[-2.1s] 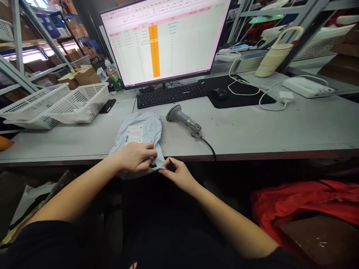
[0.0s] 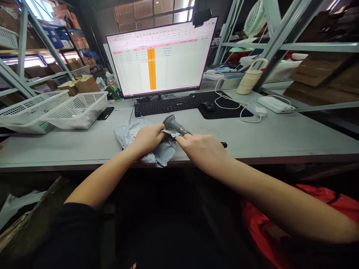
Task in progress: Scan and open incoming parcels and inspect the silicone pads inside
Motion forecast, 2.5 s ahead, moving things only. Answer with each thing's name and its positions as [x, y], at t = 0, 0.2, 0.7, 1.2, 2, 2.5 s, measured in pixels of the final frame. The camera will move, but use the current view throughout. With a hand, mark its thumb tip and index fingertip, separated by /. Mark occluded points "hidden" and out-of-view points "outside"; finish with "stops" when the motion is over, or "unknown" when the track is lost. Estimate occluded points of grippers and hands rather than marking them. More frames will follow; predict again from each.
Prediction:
light blue-grey plastic mailer: [143, 142] [142, 141] [130, 146] [131, 149] [136, 153] [127, 152]
black pen-style cutter: [216, 143] [212, 139] [190, 134] [172, 151] [141, 132] [150, 136]
left hand: [163, 132]/[163, 135] [162, 133]/[164, 133] [144, 134]/[143, 139] [101, 119]/[108, 120] [120, 148]/[119, 142] [98, 142]/[93, 123]
right hand: [189, 143]/[183, 144] [181, 140]/[178, 143] [180, 136]/[177, 127] [167, 153]/[168, 150] [142, 137]/[136, 124] [149, 142]/[141, 130]

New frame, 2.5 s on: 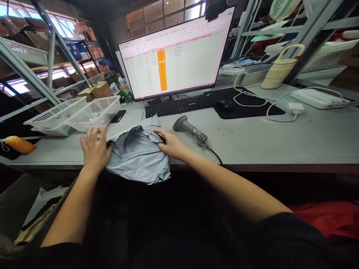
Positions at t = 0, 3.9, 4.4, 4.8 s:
light blue-grey plastic mailer: [139, 155] hidden hidden [133, 131]
black pen-style cutter: [161, 138] [234, 133] stops

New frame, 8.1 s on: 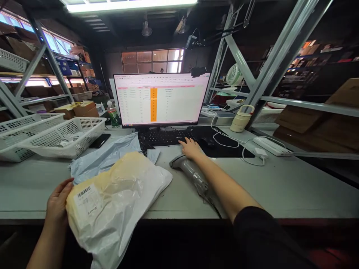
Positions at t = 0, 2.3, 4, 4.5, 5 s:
light blue-grey plastic mailer: [107, 157] outside hidden outside outside
white and yellow printed zip pouch: [117, 202] hidden outside outside outside
left hand: [76, 182]/[73, 178] outside unknown

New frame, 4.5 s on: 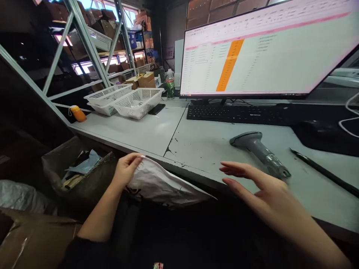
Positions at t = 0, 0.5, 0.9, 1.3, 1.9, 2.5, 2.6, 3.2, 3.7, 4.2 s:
white and yellow printed zip pouch: [165, 187] [179, 193] [171, 190] [179, 190] [181, 190] [173, 186] [173, 186] [173, 187] [172, 186] [182, 204]
left hand: [141, 156]/[142, 157] [175, 177]/[176, 183] [160, 168]/[158, 174] [146, 159]/[143, 159] [151, 163]/[146, 166] [152, 167]/[151, 168] [152, 167]/[150, 168] [151, 167]/[150, 170] [151, 168]/[149, 171] [168, 202]/[173, 202]
right hand: [225, 177]/[219, 165] [176, 178]/[175, 177] [189, 185]/[190, 187] [240, 209]/[238, 213] [242, 213]/[237, 201] [198, 189]/[199, 191] [199, 189]/[199, 189] [200, 187]/[199, 181] [199, 189]/[197, 186] [185, 221]/[183, 222]

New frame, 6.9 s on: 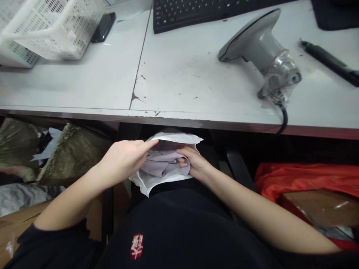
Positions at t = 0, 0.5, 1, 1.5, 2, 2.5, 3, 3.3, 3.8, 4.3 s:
white and yellow printed zip pouch: [164, 163] [166, 162] [173, 159] [172, 160] [166, 161] [165, 162] [165, 161] [164, 161] [160, 155] [140, 160]
lilac fabric item: [164, 164] [162, 164] [161, 166] [159, 168] [164, 164] [164, 165] [164, 166] [163, 166] [149, 158] [139, 163]
left hand: [143, 151]/[157, 140] [145, 153]/[158, 142] [146, 153]/[162, 145] [145, 151]/[160, 143] [145, 151]/[158, 143] [145, 153]/[158, 143] [145, 153]/[157, 143] [145, 153]/[157, 143] [143, 142]/[150, 127] [129, 140]/[132, 126]
right hand: [175, 152]/[175, 148] [175, 171]/[165, 161] unknown

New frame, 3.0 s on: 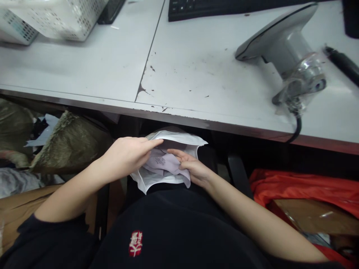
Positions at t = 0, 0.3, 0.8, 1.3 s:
white and yellow printed zip pouch: [167, 160] [167, 160] [163, 153] [141, 156]
lilac fabric item: [165, 164] [165, 164] [153, 155] [141, 156]
left hand: [147, 149]/[160, 140] [148, 150]/[161, 140] [146, 138]/[155, 123] [133, 135]/[137, 119]
right hand: [180, 170]/[167, 151] [177, 165]/[167, 149] [166, 169]/[155, 164] [186, 142]/[178, 145]

